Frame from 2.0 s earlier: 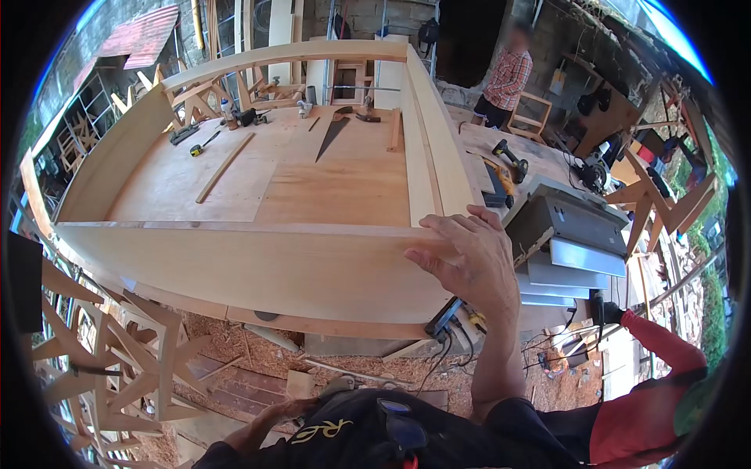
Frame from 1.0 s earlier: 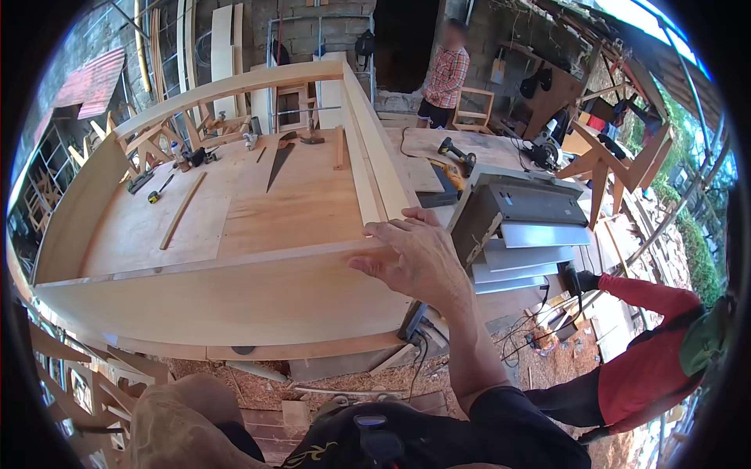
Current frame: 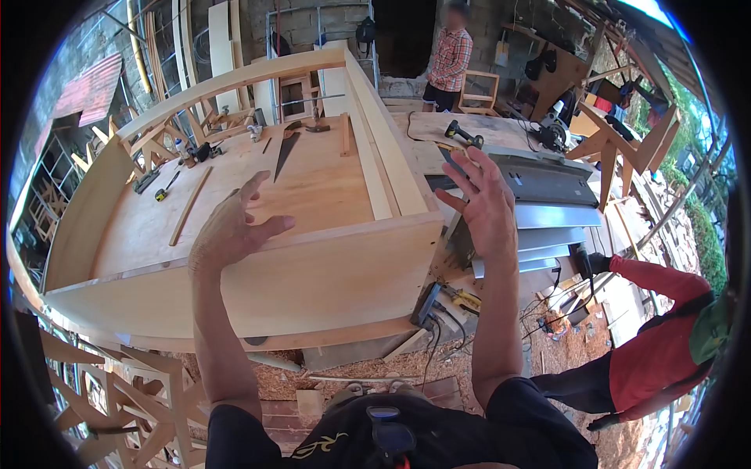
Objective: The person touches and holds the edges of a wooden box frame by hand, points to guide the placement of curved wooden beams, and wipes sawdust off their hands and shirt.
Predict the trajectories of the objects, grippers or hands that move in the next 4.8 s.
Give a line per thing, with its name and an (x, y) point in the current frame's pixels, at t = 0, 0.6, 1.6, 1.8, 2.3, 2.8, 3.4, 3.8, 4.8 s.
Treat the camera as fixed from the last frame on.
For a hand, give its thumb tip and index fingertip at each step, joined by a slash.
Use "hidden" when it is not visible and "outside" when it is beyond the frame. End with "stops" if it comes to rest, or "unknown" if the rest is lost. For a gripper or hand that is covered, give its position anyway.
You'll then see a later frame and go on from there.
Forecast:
left hand: (292, 225)/(263, 175) (204, 158)/(224, 88) (280, 333)/(310, 204) (308, 268)/(294, 189) (334, 275)/(310, 216) (332, 274)/(311, 214) (333, 277)/(310, 202) (325, 228)/(315, 106) (426, 383)/(426, 378)
right hand: (499, 170)/(472, 151) (523, 127)/(489, 101) (604, 314)/(563, 205) (460, 259)/(457, 217) (412, 289)/(425, 173) (512, 198)/(500, 122) (410, 235)/(411, 214) (488, 187)/(471, 160) (418, 361)/(415, 366)

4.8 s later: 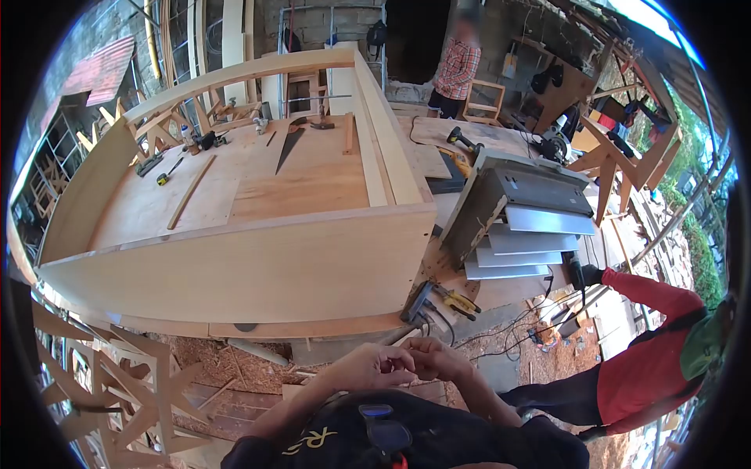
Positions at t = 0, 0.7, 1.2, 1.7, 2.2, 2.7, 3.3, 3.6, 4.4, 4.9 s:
left hand: (412, 375)/(412, 370) (229, 194)/(215, 201) (239, 215)/(230, 216) (170, 149)/(170, 132) (173, 177)/(176, 173) (172, 178)/(175, 172) (169, 179)/(172, 169) (129, 115)/(123, 81) (85, 338)/(82, 272) (37, 221)/(66, 165)
right hand: (406, 354)/(403, 359) (316, 220)/(348, 201) (309, 204)/(341, 209) (271, 136)/(290, 120) (301, 146)/(317, 144) (300, 141)/(316, 137) (304, 153)/(320, 147) (300, 151)/(313, 145) outside outside

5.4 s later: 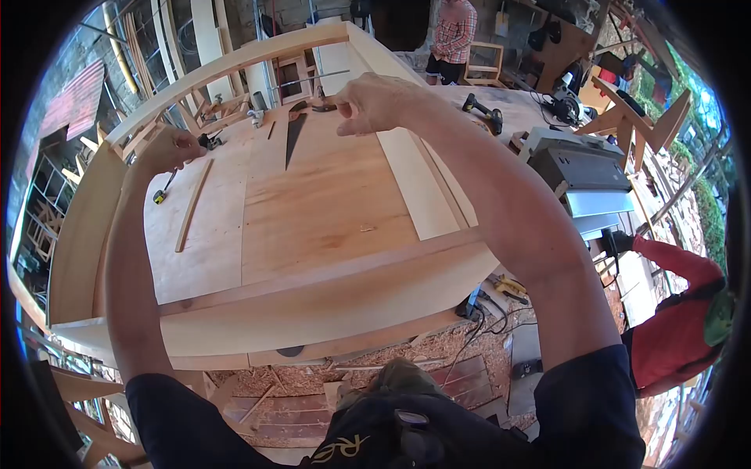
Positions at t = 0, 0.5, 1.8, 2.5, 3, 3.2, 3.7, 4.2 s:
left hand: (202, 152)/(192, 158) (91, 242)/(100, 191) (123, 158)/(121, 138) (168, 227)/(168, 211) (156, 197)/(148, 207) (152, 196)/(142, 200) (148, 208)/(145, 203) (162, 221)/(165, 210)
right hand: (343, 132)/(355, 115) (353, 152)/(359, 132) (354, 104)/(378, 110) (404, 129)/(424, 83) (407, 136)/(428, 88) (408, 120)/(421, 86) (418, 119)/(444, 96) (411, 121)/(439, 97)

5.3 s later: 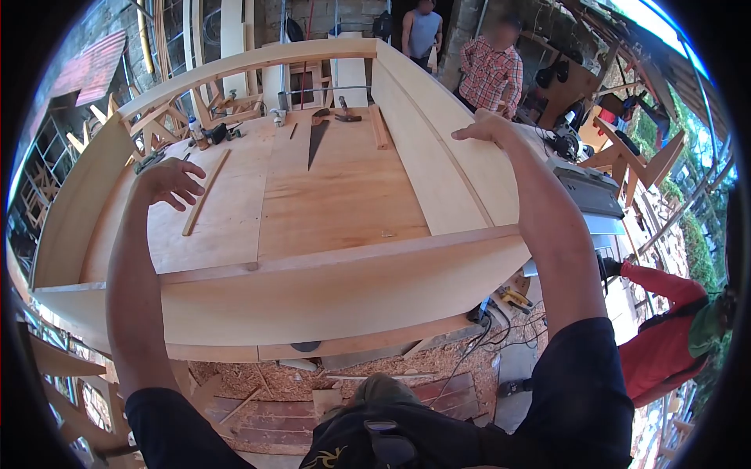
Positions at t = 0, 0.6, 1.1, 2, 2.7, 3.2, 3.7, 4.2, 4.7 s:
left hand: (200, 192)/(201, 177) (201, 193)/(202, 177) (202, 190)/(202, 177) (194, 153)/(179, 160) (203, 196)/(206, 188) (207, 195)/(205, 184) (205, 192)/(205, 182) (206, 189)/(206, 183) (202, 172)/(199, 172)
right hand: (455, 138)/(477, 122) (456, 138)/(475, 121) (456, 138)/(476, 122) (458, 140)/(477, 123) (458, 135)/(478, 123) (461, 136)/(477, 120) (460, 139)/(478, 119) (446, 121)/(478, 121) (457, 86)/(476, 104)

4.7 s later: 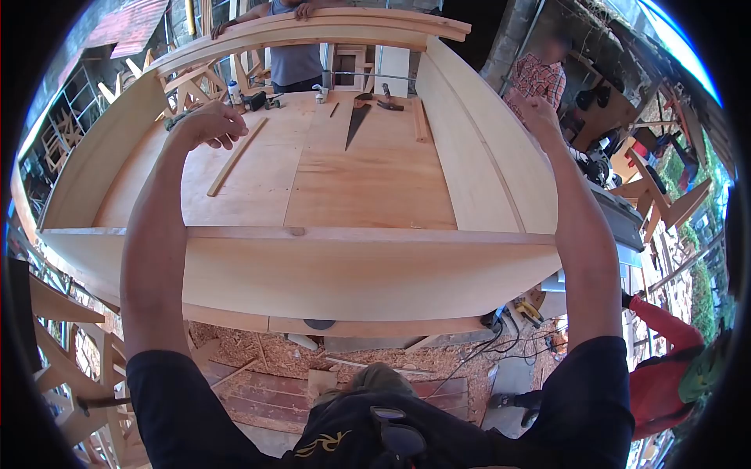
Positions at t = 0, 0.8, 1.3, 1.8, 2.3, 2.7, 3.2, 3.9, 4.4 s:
left hand: (246, 132)/(242, 131) outside (241, 105)/(232, 104) (255, 149)/(251, 144) (245, 144)/(244, 141) (238, 141)/(244, 136) (247, 152)/(247, 147) (246, 145)/(242, 141) (244, 147)/(242, 140)
right hand: (511, 93)/(525, 114) (382, 43)/(385, 32) (471, 80)/(490, 88) (449, 76)/(464, 95) (482, 111)/(500, 108) (475, 124)/(489, 127) (487, 126)/(507, 131) (486, 124)/(502, 127) (491, 125)/(509, 129)

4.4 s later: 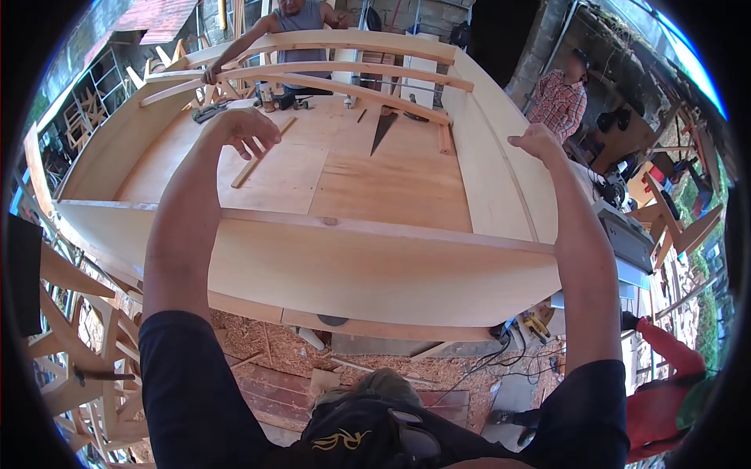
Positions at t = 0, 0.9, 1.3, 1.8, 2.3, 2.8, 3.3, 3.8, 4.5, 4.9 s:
left hand: (277, 141)/(275, 135) (278, 149)/(276, 144) (279, 143)/(277, 144) (278, 135)/(279, 129) (272, 96)/(260, 105) (282, 150)/(280, 143) stops

